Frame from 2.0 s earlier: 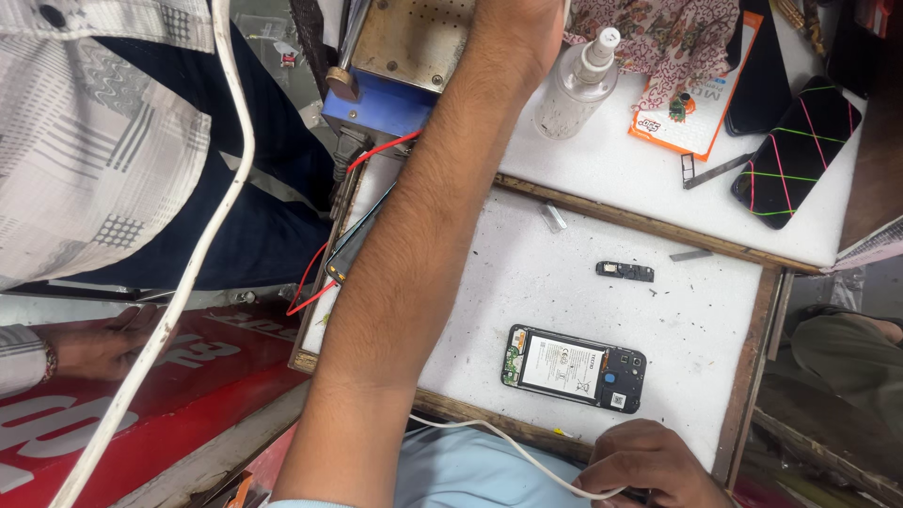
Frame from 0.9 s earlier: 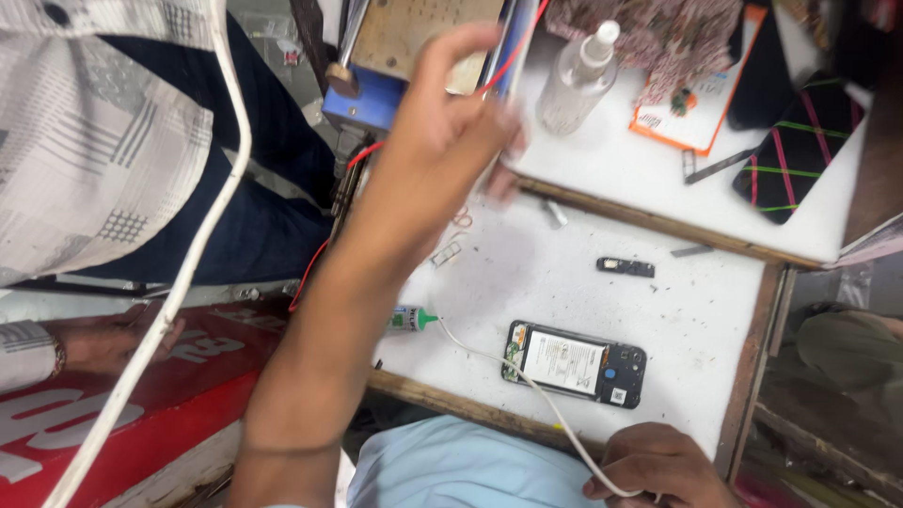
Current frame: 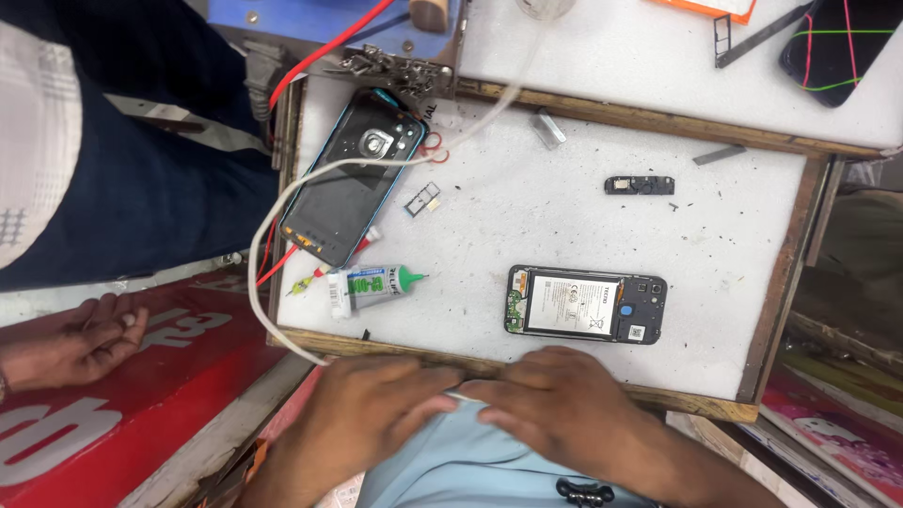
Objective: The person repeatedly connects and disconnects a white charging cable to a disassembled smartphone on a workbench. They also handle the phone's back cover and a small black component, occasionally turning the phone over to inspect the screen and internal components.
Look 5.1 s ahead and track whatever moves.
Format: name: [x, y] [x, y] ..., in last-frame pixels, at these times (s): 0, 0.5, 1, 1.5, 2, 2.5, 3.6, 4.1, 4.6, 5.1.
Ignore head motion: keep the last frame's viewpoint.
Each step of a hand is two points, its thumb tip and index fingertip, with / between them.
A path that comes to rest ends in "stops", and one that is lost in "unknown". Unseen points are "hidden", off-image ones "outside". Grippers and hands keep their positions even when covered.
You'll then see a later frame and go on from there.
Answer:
opened smartphone with exposed battery: [586, 303] [586, 303] [578, 304] [579, 300] [579, 301] [579, 301] [550, 330] [556, 337] [544, 335] [544, 322]
white charging cable: [282, 198] [160, 168] [139, 153] [128, 145] [140, 143] [141, 151] [142, 226] [139, 218] [151, 218] [151, 219]
glue tube with green nozzle: [372, 285] [372, 285] [460, 198] [461, 164] stops
left hand: [450, 408]/[456, 371] [442, 367]/[461, 336] [480, 250]/[457, 183] [472, 318]/[480, 299] [480, 311]/[485, 288] [475, 312]/[485, 289] [475, 354]/[476, 329] [497, 365]/[502, 347] [482, 365]/[477, 355] [476, 360]/[465, 343]
right hand: [487, 425]/[473, 395] [524, 383]/[532, 352] [530, 351]/[519, 304] [531, 349]/[515, 305] [531, 348]/[516, 307] [530, 349]/[516, 306] [542, 384]/[545, 329] [550, 385]/[546, 345] [539, 387]/[535, 342] [524, 379]/[526, 335]

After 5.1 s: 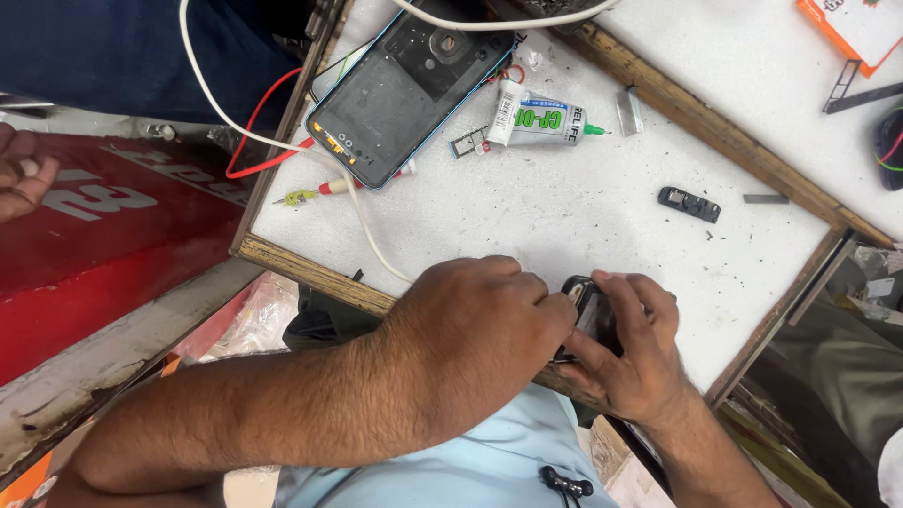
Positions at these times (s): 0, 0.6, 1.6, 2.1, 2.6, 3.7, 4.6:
opened smartphone with exposed battery: [587, 319] [623, 305] [624, 247] [632, 245] [656, 238] [660, 237] [651, 237]
white charging cable: [193, 63] outside outside outside outside outside outside
left hand: [542, 348]/[533, 326] [543, 347]/[574, 321] [550, 259]/[550, 223] [544, 257]/[552, 217] [573, 261]/[580, 226] [570, 270]/[588, 223] [555, 262]/[581, 222]
right hand: [551, 372]/[561, 327] [568, 361]/[571, 295] [695, 282]/[718, 220] [698, 288]/[749, 220] [663, 302]/[670, 237] [624, 287]/[641, 230] [617, 289]/[637, 232]

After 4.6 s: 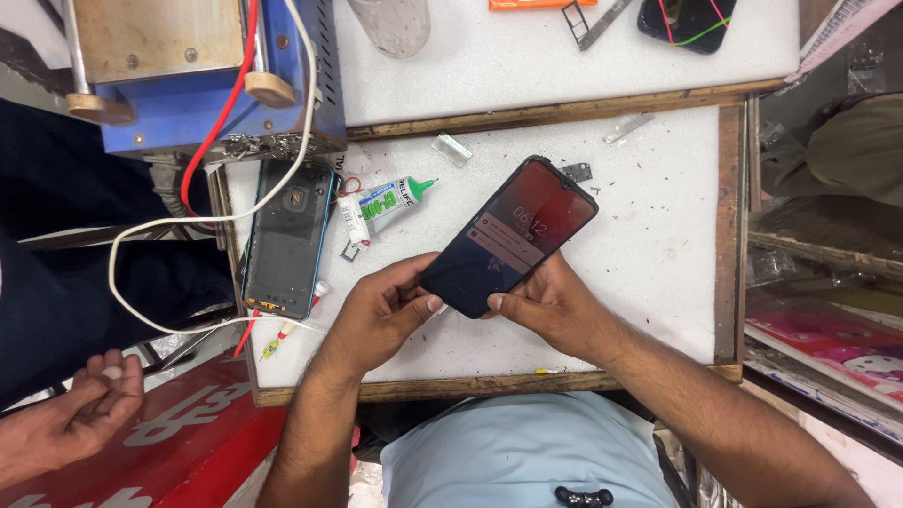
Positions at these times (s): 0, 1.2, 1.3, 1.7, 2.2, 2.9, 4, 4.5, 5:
opened smartphone with exposed battery: [508, 237] [483, 247] [479, 249] [488, 248] [510, 298] [500, 303] [506, 305] [496, 308] [491, 305]
white charging cable: [121, 236] [117, 221] [111, 229] [123, 224] [108, 229] [69, 243] [89, 239] [84, 246] [113, 246]
left hand: [438, 304]/[447, 259] [413, 304]/[411, 271] [409, 306]/[407, 269] [420, 301]/[420, 264] [435, 337]/[454, 314] [407, 341]/[400, 316] [412, 332]/[414, 312] [437, 355]/[445, 330] [439, 337]/[443, 310]
right hand: [497, 299]/[498, 239] [551, 311]/[521, 273] [607, 257]/[601, 196] [583, 265]/[589, 198] [603, 297]/[587, 272] [487, 380]/[460, 349] [476, 372]/[450, 343] [489, 345]/[469, 316] [485, 338]/[450, 279]

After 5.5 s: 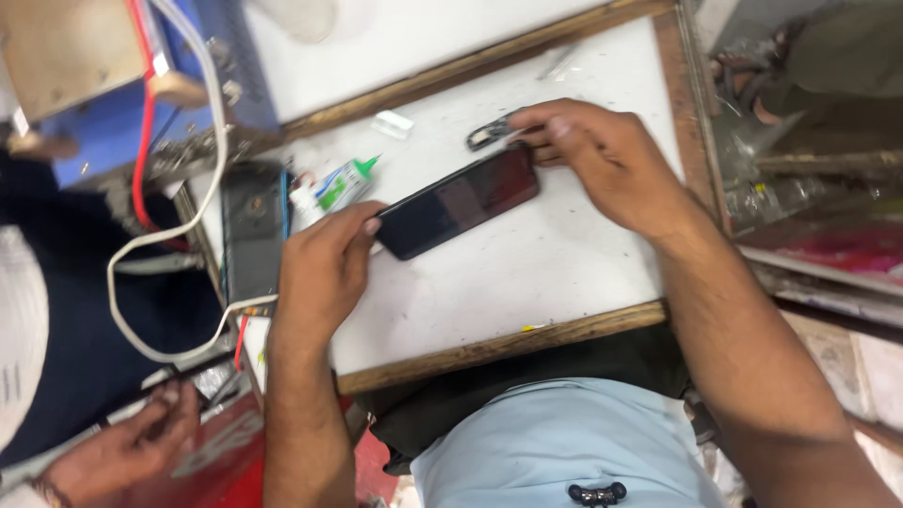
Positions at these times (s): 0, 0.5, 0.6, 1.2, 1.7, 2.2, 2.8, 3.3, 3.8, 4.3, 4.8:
white charging cable: [120, 254] [112, 253] [104, 254] [46, 281] [58, 272] [76, 266] [64, 271] [67, 259] [75, 256] [57, 262] [55, 269]
left hand: [377, 225]/[381, 208] [380, 224]/[380, 205] [389, 231]/[379, 206] [399, 251]/[377, 222] [391, 246]/[377, 219] [385, 235]/[376, 209] [365, 242]/[367, 199] [367, 246]/[371, 203] stops
right hand: [552, 124]/[516, 122] [544, 136]/[515, 135] [544, 135]/[515, 135] [570, 122]/[536, 131] [559, 132]/[532, 133] [559, 133]/[527, 120] stops

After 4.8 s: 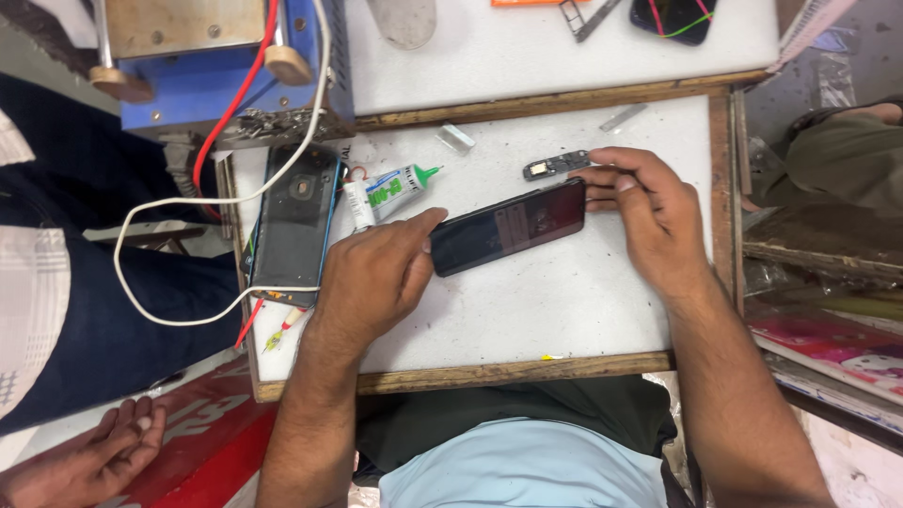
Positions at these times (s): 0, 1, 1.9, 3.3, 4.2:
opened smartphone with exposed battery: [508, 227] [505, 227] [501, 230] [514, 249] [513, 270]
white charging cable: [134, 210] [139, 204] [135, 212] [128, 222] [117, 232]
left hand: [422, 250]/[437, 214] [420, 253]/[436, 215] [418, 257]/[437, 221] [442, 301]/[448, 275] [444, 319]/[435, 300]
right hand: [625, 177]/[594, 158] [629, 175]/[600, 155] [617, 171]/[622, 173] [601, 231]/[586, 209] [490, 344]/[468, 316]

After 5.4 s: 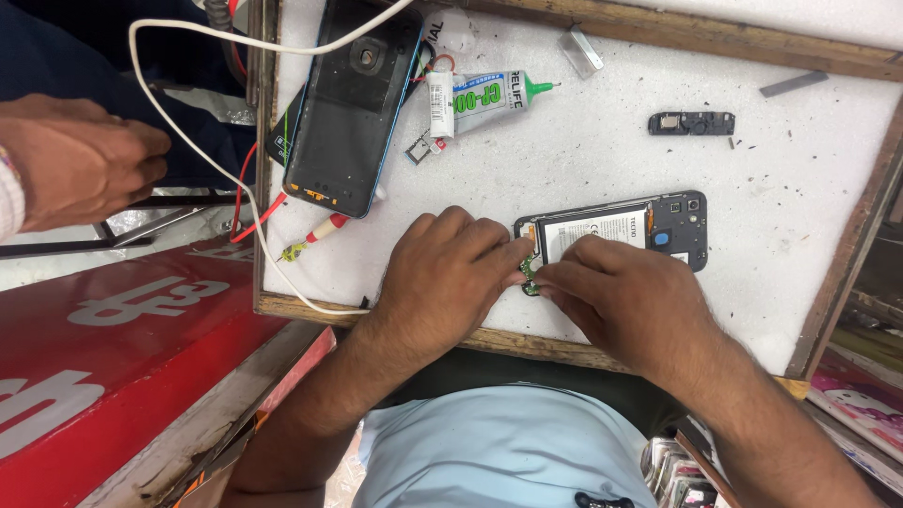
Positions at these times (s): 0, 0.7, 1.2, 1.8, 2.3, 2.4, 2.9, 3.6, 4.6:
opened smartphone with exposed battery: [611, 240] [606, 241] [591, 246] [590, 246] [586, 244] [588, 242] stops
white charging cable: [138, 68] [158, 112] [215, 176] [241, 226] [245, 234] [245, 234] [243, 235] [247, 240] [240, 217]
left hand: [518, 284]/[529, 242] [513, 271]/[520, 244] [504, 272]/[509, 255] [500, 262]/[499, 254] [498, 261]/[492, 256] [502, 263]/[491, 256] [515, 264]/[499, 259] [515, 267]/[498, 263] [515, 285]/[511, 254]
right hand: [551, 303]/[548, 277] [543, 295]/[539, 272] [558, 308]/[539, 285] [567, 318]/[554, 302] [561, 320]/[557, 301] [563, 320]/[559, 301] [561, 316]/[553, 301] [561, 314]/[560, 299] [563, 313]/[545, 293]

